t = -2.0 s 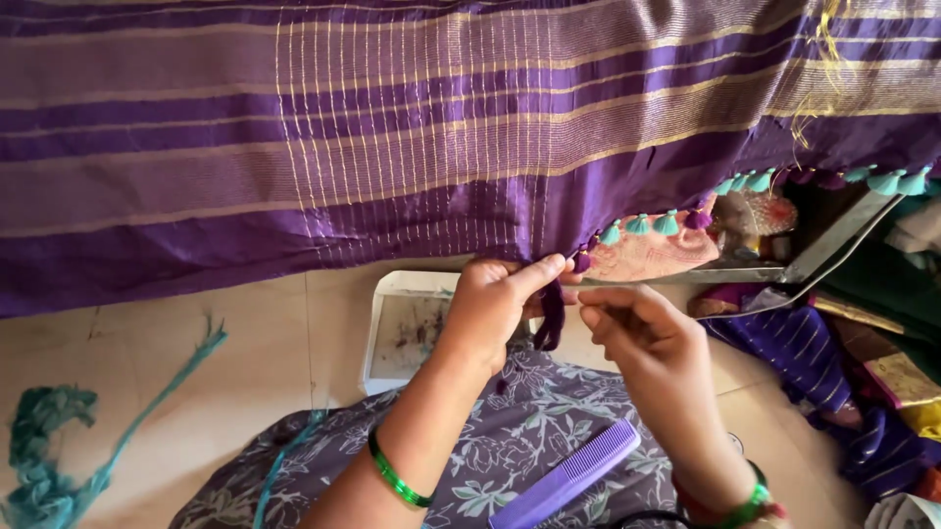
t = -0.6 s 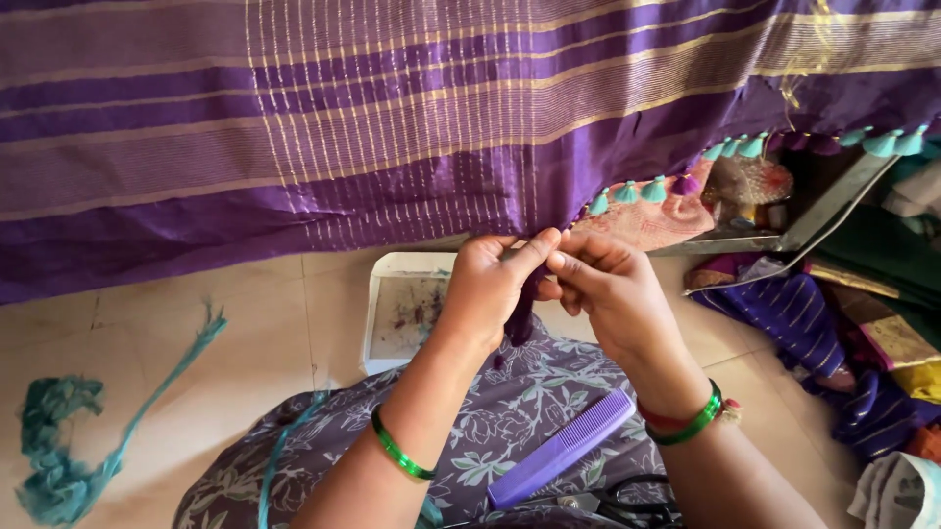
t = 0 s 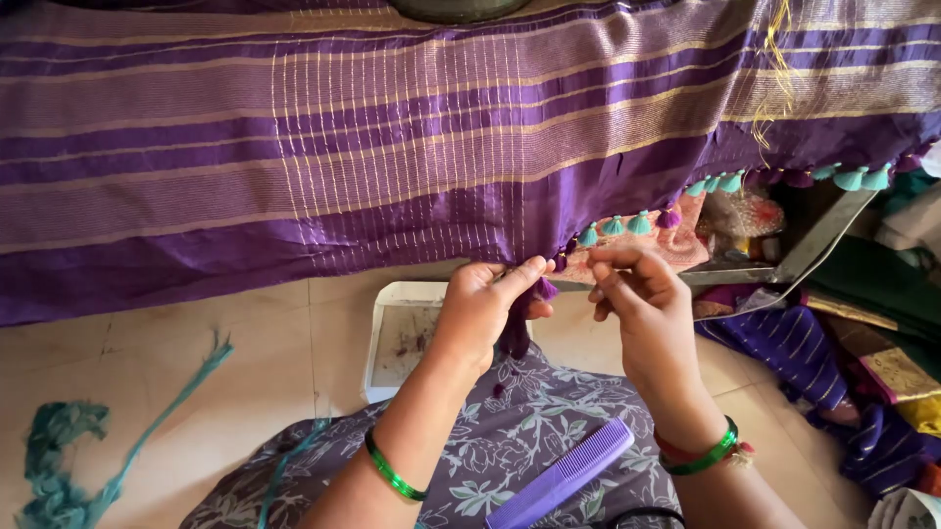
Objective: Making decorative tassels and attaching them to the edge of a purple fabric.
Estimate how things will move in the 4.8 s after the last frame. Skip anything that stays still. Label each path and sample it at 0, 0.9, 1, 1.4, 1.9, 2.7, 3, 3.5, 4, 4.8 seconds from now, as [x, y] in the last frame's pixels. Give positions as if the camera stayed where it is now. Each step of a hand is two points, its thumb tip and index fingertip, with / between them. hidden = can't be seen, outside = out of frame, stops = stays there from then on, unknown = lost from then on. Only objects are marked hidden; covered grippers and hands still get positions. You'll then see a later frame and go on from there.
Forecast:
purple saree with gold stripes: [463, 144] [462, 146] [461, 143] [455, 137] [454, 142] [455, 121] [455, 127] [458, 128] [460, 137] [465, 129]
purple tassel thread bundle: [516, 326] [522, 313] [516, 309] [515, 306] [512, 288] [520, 290] [527, 310] [524, 313] [525, 324] [524, 325]
thin sewing needle: [573, 263] hidden hidden hidden hidden hidden hidden [774, 265] hidden hidden
left hand: [537, 261]/[550, 272] [530, 260]/[538, 271] [526, 256]/[530, 267] [529, 257]/[535, 266] [525, 242]/[530, 249] [511, 235]/[520, 234] [518, 243]/[526, 244] [513, 248]/[523, 247] [542, 263]/[547, 277] [537, 255]/[546, 265]
right hand: [598, 269]/[591, 259] [616, 273]/[604, 276] [650, 271]/[639, 277] [700, 249]/[698, 252] [538, 278]/[536, 273] [635, 298]/[627, 302] [730, 286]/[724, 288] [905, 249]/[888, 276] [576, 317]/[557, 281] [540, 341]/[550, 301]

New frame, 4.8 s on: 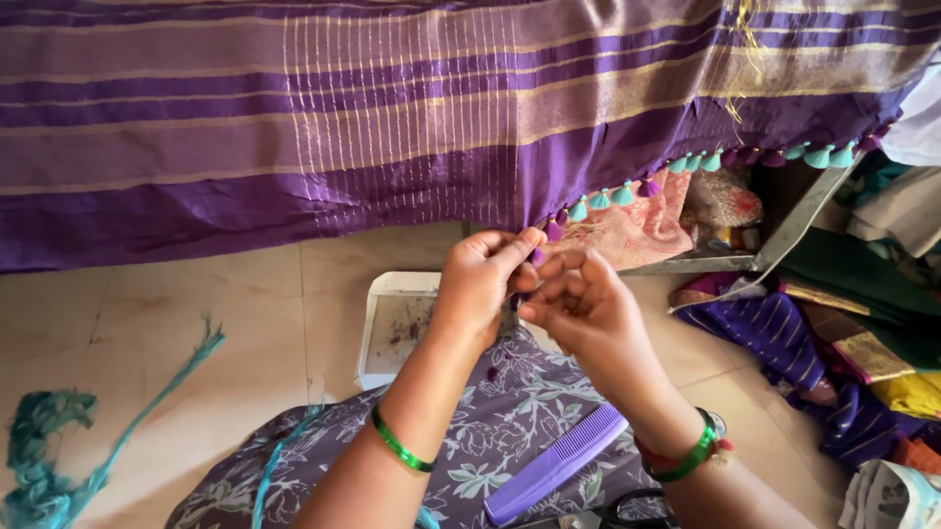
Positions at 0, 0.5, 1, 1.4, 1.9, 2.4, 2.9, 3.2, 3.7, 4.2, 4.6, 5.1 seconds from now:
purple saree with gold stripes: [463, 112] [465, 118] [462, 110] [463, 112] [456, 109] [489, 109] [450, 109] [459, 112] [468, 118] [461, 110] [461, 114] [464, 119]
purple tassel thread bundle: [519, 298] [499, 300] [492, 289] [482, 260] [495, 295] [499, 289] [502, 284] [494, 292] [497, 298] [498, 291] [503, 292] [509, 294]
left hand: [532, 231]/[540, 242] [523, 249]/[527, 257] [508, 244]/[517, 249] [496, 239]/[491, 232] [504, 246]/[507, 241] [508, 239]/[503, 233] [506, 239]/[509, 234] [511, 240]/[513, 237] [501, 247]/[498, 239] [514, 240]/[511, 236] [518, 246]/[507, 244] [517, 255]/[510, 237]
right hand: [535, 311]/[544, 274] [560, 218]/[563, 211] [492, 231]/[479, 220] [492, 216]/[495, 213] [548, 253]/[540, 242] [513, 217]/[509, 212] [528, 239]/[529, 225] [542, 250]/[535, 239] [502, 237]/[502, 218] [524, 228]/[530, 223] [530, 232]/[522, 233] [540, 246]/[536, 245]

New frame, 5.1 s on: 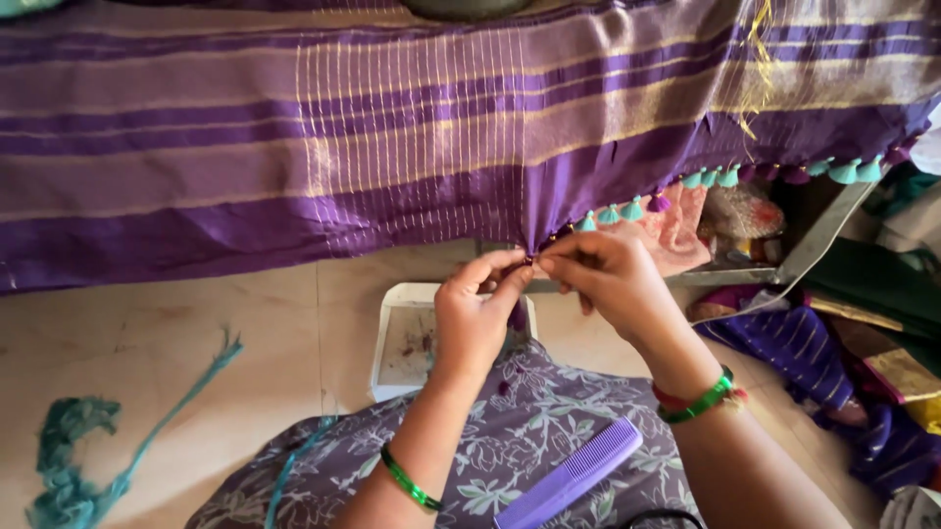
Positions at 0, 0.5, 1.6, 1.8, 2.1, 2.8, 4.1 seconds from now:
purple tassel thread bundle: [518, 312] [522, 317] [525, 300] [525, 300] [529, 283] hidden [545, 305]
short gold thread: [532, 262] [535, 264] [524, 267] [525, 268] [531, 274] stops
left hand: [527, 272]/[519, 255] [530, 276]/[523, 259] [508, 278]/[501, 275] [518, 273]/[515, 275] [519, 276]/[522, 278] [536, 285]/[538, 277] [534, 288]/[533, 287]
right hand: [549, 263]/[545, 262] [551, 266]/[549, 259] [545, 270]/[542, 272] [544, 272]/[540, 273] [547, 277]/[546, 270] [566, 299]/[558, 288] [554, 273]/[551, 263]

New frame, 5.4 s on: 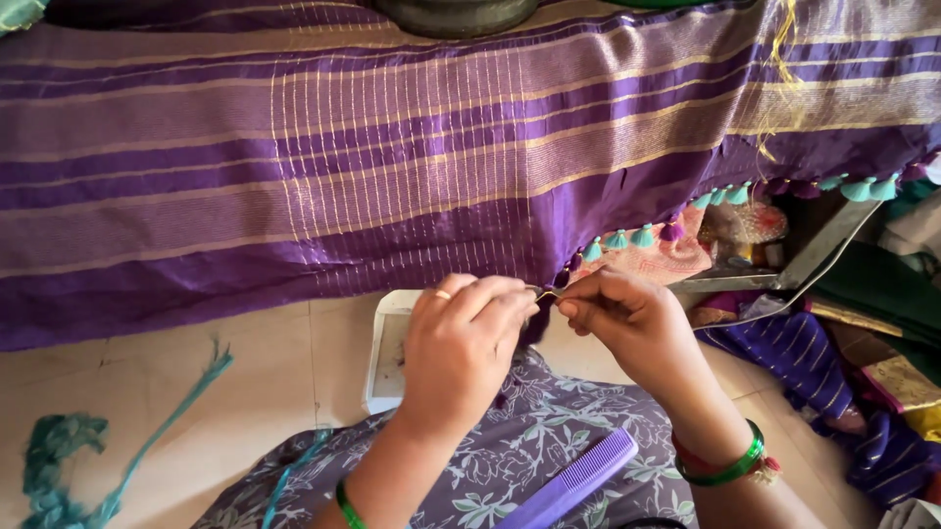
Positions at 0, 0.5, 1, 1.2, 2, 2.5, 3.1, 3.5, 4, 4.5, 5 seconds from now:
purple tassel thread bundle: [537, 322] [537, 322] [537, 322] [537, 322] [537, 322] [537, 322] [537, 322] [547, 360] [542, 350] [520, 359] hidden
short gold thread: [543, 292] [535, 287] hidden hidden hidden [544, 295] [541, 297] [532, 293] [520, 287] [508, 281] [512, 288]
left hand: [532, 307]/[528, 292] [518, 283]/[510, 290] [552, 304]/[549, 297] [544, 301]/[542, 298] [540, 287]/[533, 285] [546, 301]/[541, 300] [518, 289]/[512, 295] [530, 341]/[526, 339] [516, 311]/[509, 309] [500, 288]/[497, 289] [505, 296]/[502, 296]
right hand: [564, 311]/[563, 306] [576, 299]/[559, 297] [569, 309]/[567, 298] [571, 278]/[563, 264] [561, 289]/[556, 278] [593, 288]/[585, 270] [580, 298]/[584, 294] [552, 417]/[549, 410] unknown

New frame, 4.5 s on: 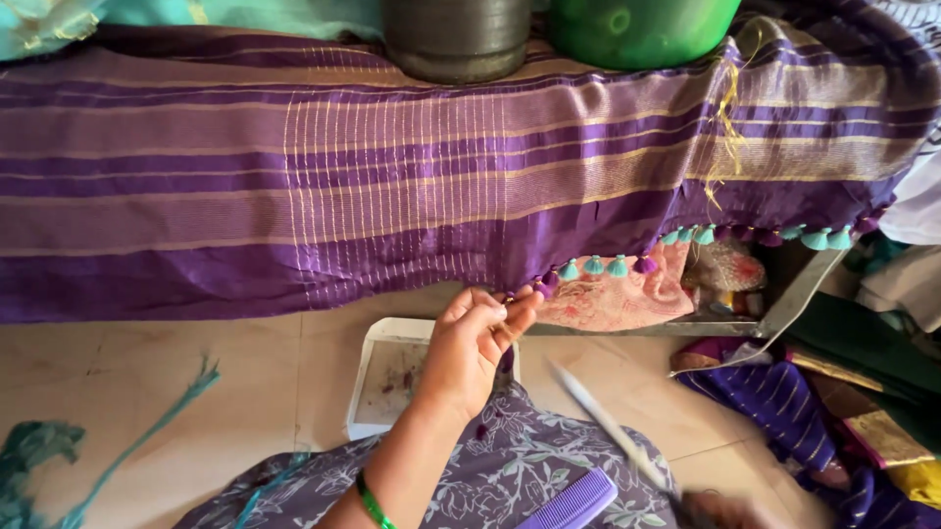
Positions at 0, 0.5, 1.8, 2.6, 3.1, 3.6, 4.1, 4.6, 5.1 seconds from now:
purple tassel thread bundle: [507, 353] hidden [507, 356] [459, 479] [449, 477] [634, 379] [641, 384] [640, 409] [638, 437]
purple plastic comb: [573, 501] [573, 501] [573, 501] [573, 501] [573, 501] [573, 501] [573, 501] [573, 501] [564, 518]
black-handled scissors: hidden [625, 399] [609, 325] outside outside stops
left hand: [499, 308]/[495, 309] [503, 317]/[500, 316] [519, 319]/[533, 323] [474, 481]/[488, 492] [440, 476]/[457, 477] [488, 357]/[483, 353] [477, 354]/[488, 370] [581, 390]/[586, 386] [492, 406]/[499, 400]

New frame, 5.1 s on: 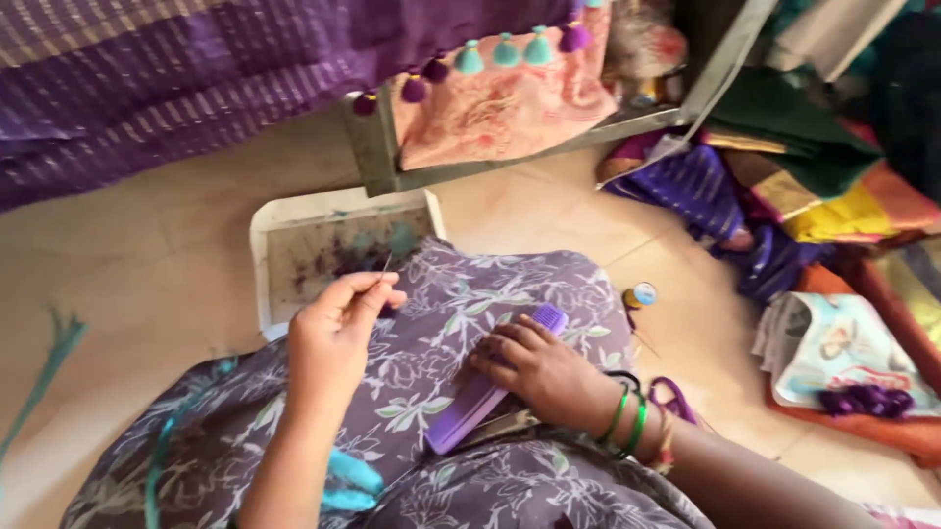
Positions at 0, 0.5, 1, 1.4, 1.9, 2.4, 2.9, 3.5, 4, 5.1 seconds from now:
purple saree with gold stripes: [206, 66] [206, 66] [206, 66] [206, 66] [206, 66] [206, 66] [206, 66] outside outside outside
purple tassel thread bundle: [549, 275] [548, 312] [586, 293] [591, 300] [492, 296] [450, 346] [573, 235] [551, 240] [522, 248] [522, 248]
purple plastic comb: [493, 382] [660, 305] [653, 266] [579, 326] [651, 306] [607, 310] [474, 321] stops
thin sewing needle: [387, 264] [625, 167] hidden hidden hidden hidden hidden hidden [441, 167] hidden
left hand: [387, 287]/[396, 279] [597, 194]/[596, 184] [559, 328]/[561, 332] [552, 335]/[551, 339] [451, 314]/[453, 310] [440, 340]/[432, 325] [433, 284]/[421, 279] [417, 151]/[422, 154] [414, 151]/[421, 154] [393, 165]/[405, 199]
right hand: [512, 379]/[473, 355] [674, 326]/[680, 319] [664, 307]/[668, 304] [640, 323]/[629, 311] [666, 344]/[665, 331] [464, 343]/[454, 316] [678, 159]/[652, 176] [455, 266]/[455, 248] [462, 186]/[454, 173] [475, 184]/[458, 192]

